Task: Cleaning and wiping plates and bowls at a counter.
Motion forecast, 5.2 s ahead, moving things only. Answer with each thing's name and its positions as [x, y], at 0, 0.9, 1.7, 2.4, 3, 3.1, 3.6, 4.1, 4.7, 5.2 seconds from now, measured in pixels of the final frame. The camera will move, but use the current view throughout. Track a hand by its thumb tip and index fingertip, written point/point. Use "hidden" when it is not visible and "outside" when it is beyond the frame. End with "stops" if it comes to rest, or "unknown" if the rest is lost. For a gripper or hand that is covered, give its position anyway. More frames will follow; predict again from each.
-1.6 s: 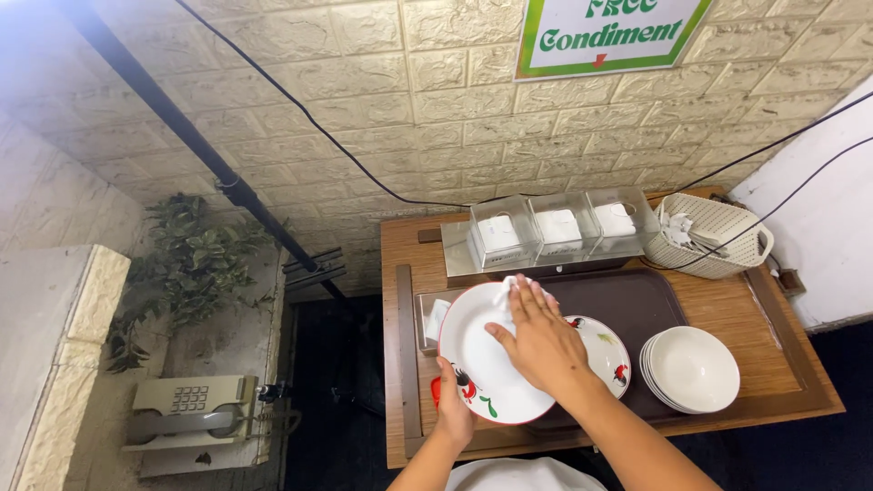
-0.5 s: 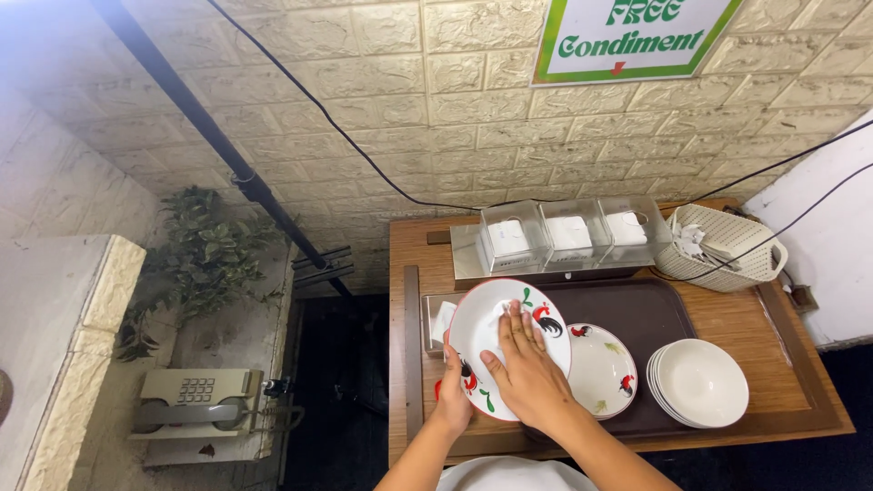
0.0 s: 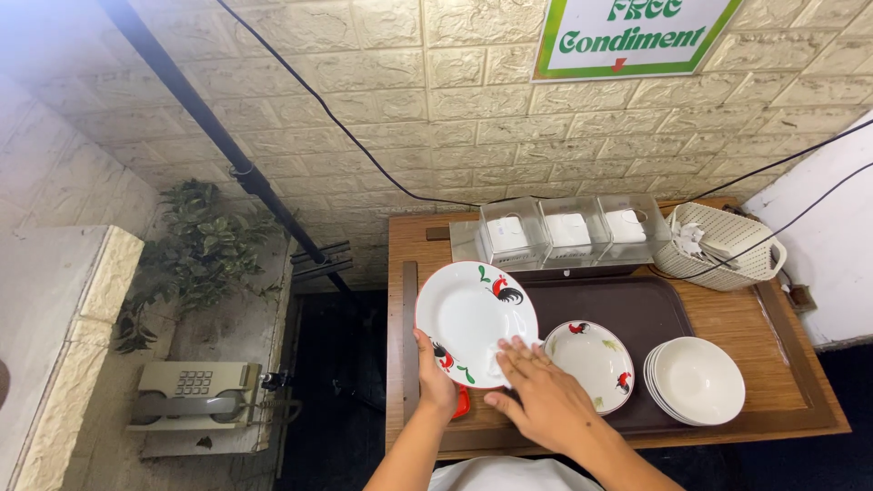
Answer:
white rooster plate with green sprigs: [476, 325] [466, 322] [503, 333] [477, 324] [481, 329] [486, 329] [500, 336] [503, 341] [504, 344] [486, 340]
crumpled white wiping tissue: [502, 351] [507, 349] [461, 340] [495, 352] [508, 348] [487, 360] [470, 369] [509, 368] [480, 360] [459, 352]
left hand: [414, 331]/[445, 308] [408, 330]/[439, 309] [438, 338]/[464, 325] [418, 331]/[444, 312] [426, 335]/[441, 309] [428, 336]/[446, 309] [440, 343]/[464, 320] [442, 345]/[458, 319] [440, 351]/[465, 327] [416, 354]/[458, 335]
right hand: [491, 393]/[500, 346] [485, 396]/[489, 353] [467, 388]/[470, 351] [485, 392]/[494, 349] [497, 380]/[517, 333] [480, 405]/[490, 355] [479, 402]/[475, 380] [505, 376]/[511, 357] [477, 407]/[475, 359] [454, 421]/[452, 363]

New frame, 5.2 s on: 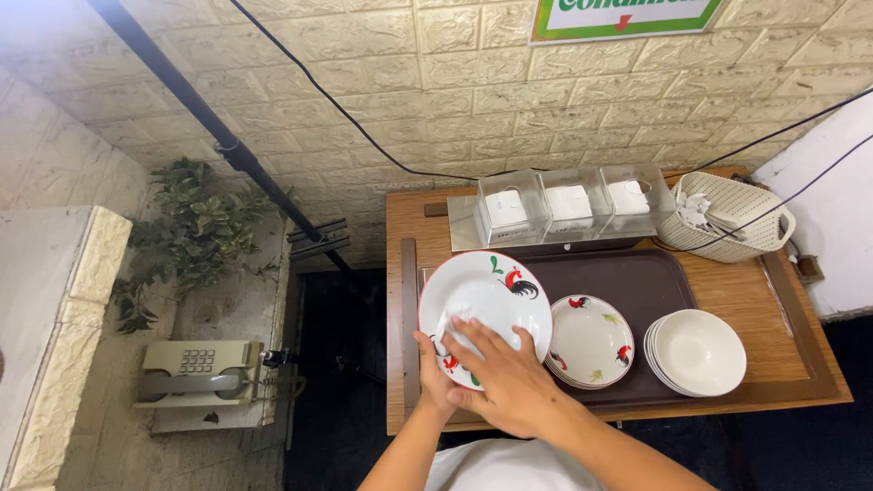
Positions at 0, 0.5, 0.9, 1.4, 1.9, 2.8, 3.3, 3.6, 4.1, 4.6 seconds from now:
white rooster plate with green sprigs: [484, 319] [502, 333] [471, 315] [504, 333] [475, 312] [490, 320] [495, 319] [480, 316] [476, 315] [566, 311]
crumpled white wiping tissue: [454, 331] [465, 296] [471, 353] [471, 269] [463, 346] [499, 287] [465, 320] [512, 299] [469, 349] [632, 349]
left hand: [413, 334]/[456, 314] [433, 338]/[459, 315] [402, 330]/[438, 307] [443, 335]/[453, 302] [414, 327]/[442, 302] [425, 325]/[462, 302] [428, 324]/[462, 303] [424, 328]/[436, 287] [423, 329]/[433, 297] [496, 312]/[522, 296]
right hand: [450, 400]/[448, 343] [457, 357]/[468, 298] [475, 424]/[460, 367] [464, 346]/[460, 291] [467, 405]/[466, 352] [499, 337]/[499, 302] [464, 375]/[469, 332] [487, 343]/[506, 306] [471, 390]/[470, 351] [638, 328]/[626, 328]

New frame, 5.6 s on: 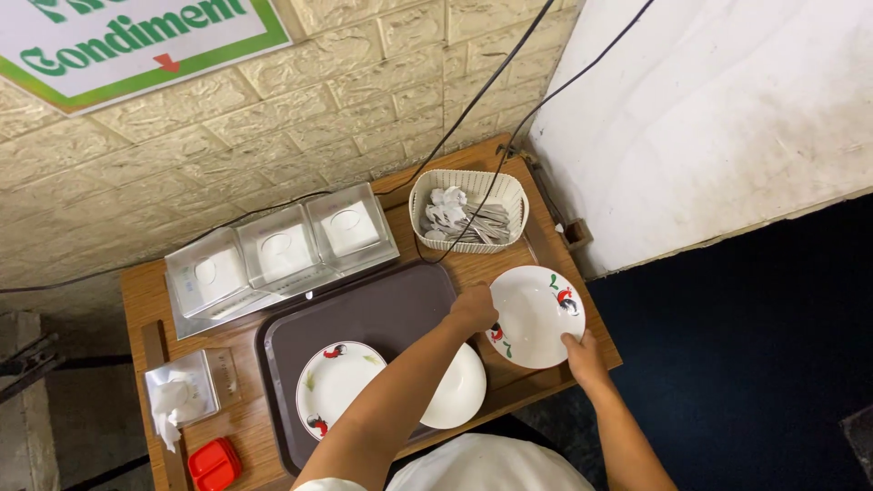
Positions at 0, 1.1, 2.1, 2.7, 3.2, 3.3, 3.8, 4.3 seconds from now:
white rooster plate with green sprigs: [535, 316] [515, 325] stops
cream rooster bowl with red rim: [338, 387] [338, 387] [310, 381] [272, 417] [280, 408] [262, 412] [248, 413] [294, 392]
crumpled white wiping tissue: hidden [383, 347] hidden [224, 398] [220, 413] [236, 428] [278, 392] [196, 403]
left hand: [492, 310]/[486, 294] [307, 386]/[292, 383] [254, 392]/[285, 377] [240, 396]/[283, 363] [233, 401]/[271, 362] [216, 400]/[256, 362] [198, 408]/[258, 357] [247, 393]/[278, 360]
right hand: [564, 328]/[563, 322] [372, 353]/[383, 335] [349, 351]/[349, 351] [243, 439]/[246, 387] [226, 474]/[230, 405] [236, 490]/[237, 421] [267, 459]/[285, 383] [189, 486]/[219, 389]

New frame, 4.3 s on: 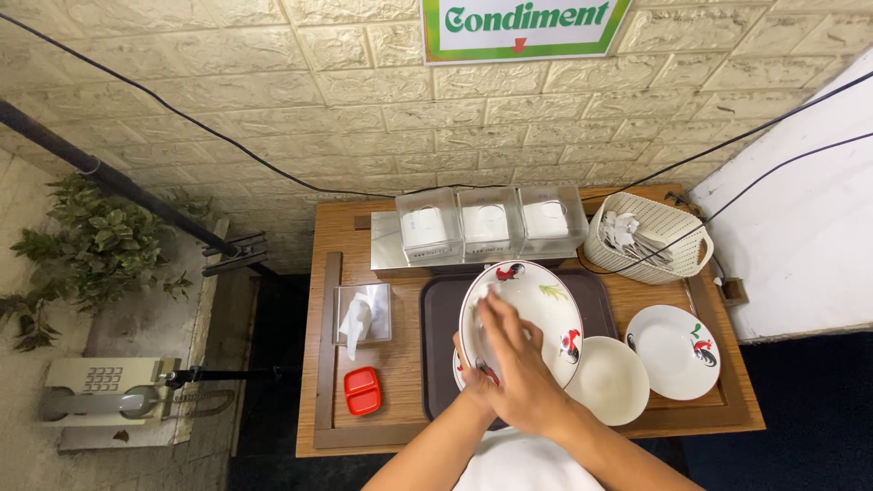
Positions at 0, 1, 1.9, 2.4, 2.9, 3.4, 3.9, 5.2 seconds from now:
cream rooster bowl with red rim: [520, 327] [500, 330] [505, 341] [473, 318] [464, 327] [470, 362] [459, 379] [427, 375]
crumpled white wiping tissue: [484, 299] [463, 337] [520, 261] [518, 342] [443, 374] [444, 399] [432, 415] [438, 424]
left hand: [464, 320]/[502, 299] [442, 316]/[501, 296] [469, 310]/[508, 284] [443, 300]/[487, 281] [439, 329]/[479, 320] [418, 354]/[465, 353] [405, 377]/[455, 366] [399, 361]/[444, 339]
right hand: [471, 361]/[497, 296] [470, 407]/[469, 339] [493, 340]/[513, 274] [493, 420]/[503, 348] [446, 419]/[438, 377] [417, 393]/[414, 381] [399, 418]/[397, 410] [413, 421]/[412, 421]

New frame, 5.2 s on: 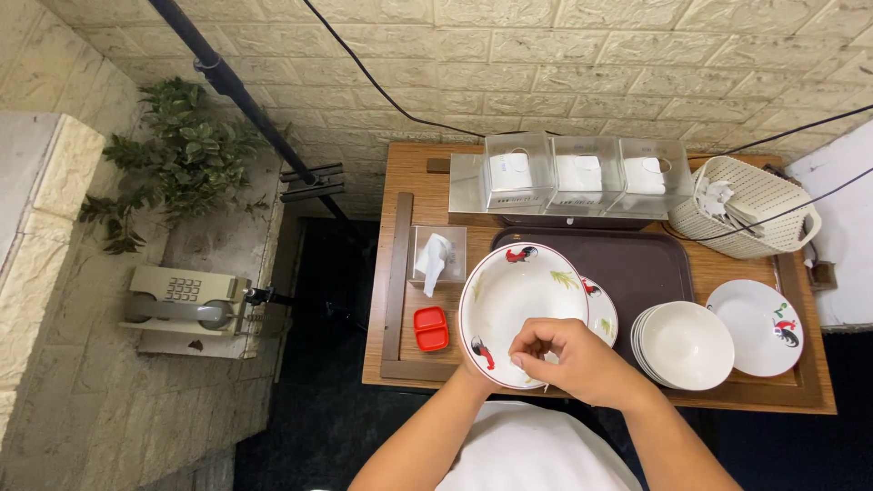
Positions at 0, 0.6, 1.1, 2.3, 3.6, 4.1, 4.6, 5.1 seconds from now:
cream rooster bowl with red rim: [524, 315] [493, 282] [501, 288] [534, 317] [539, 350] [543, 346] [556, 334] [604, 326]
crumpled white wiping tissue: [543, 360] [548, 366] hidden [516, 329] [527, 353] [528, 349] [542, 332] [720, 294]
left hand: [496, 298]/[537, 284] [437, 279]/[481, 253] [446, 285]/[500, 268] [464, 315]/[524, 289] [468, 315]/[528, 309] [501, 366]/[532, 299] [511, 349]/[540, 303] [546, 314]/[585, 299]
right hand: [517, 355]/[514, 354] [531, 347]/[518, 341] [504, 329]/[478, 306] [498, 297]/[503, 294] [512, 323]/[519, 320] [516, 322]/[520, 319] [539, 304]/[542, 303] [742, 292]/[758, 286]

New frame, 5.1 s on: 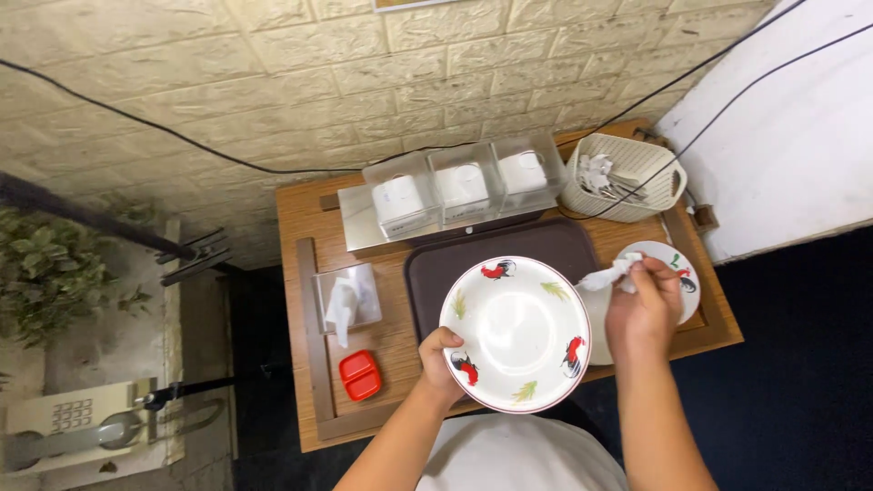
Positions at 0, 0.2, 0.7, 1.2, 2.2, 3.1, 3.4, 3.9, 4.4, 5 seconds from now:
cream rooster bowl with red rim: [516, 334] [572, 310] [629, 249] [588, 266] [582, 267] [524, 345] [512, 352] [511, 349] [516, 346] [519, 348]
metal fork: hidden hidden hidden [605, 194] [788, 193] [590, 275] [578, 271] [564, 280] [581, 276] [587, 282]
left hand: [457, 339]/[494, 310] [508, 310]/[541, 286] [590, 265]/[607, 248] [564, 285]/[568, 267] [544, 273]/[552, 260] [460, 328]/[495, 309] [446, 336]/[482, 318] [444, 335]/[480, 316] [451, 331]/[492, 314] [458, 331]/[494, 310]
right hand: [627, 268]/[638, 259] [629, 244]/[637, 237] [643, 196]/[638, 193] [608, 205]/[615, 198] [767, 185]/[773, 185] [497, 314]/[506, 309] [481, 323]/[493, 321] [477, 323]/[489, 321] [489, 318]/[494, 315] [487, 311]/[499, 307]

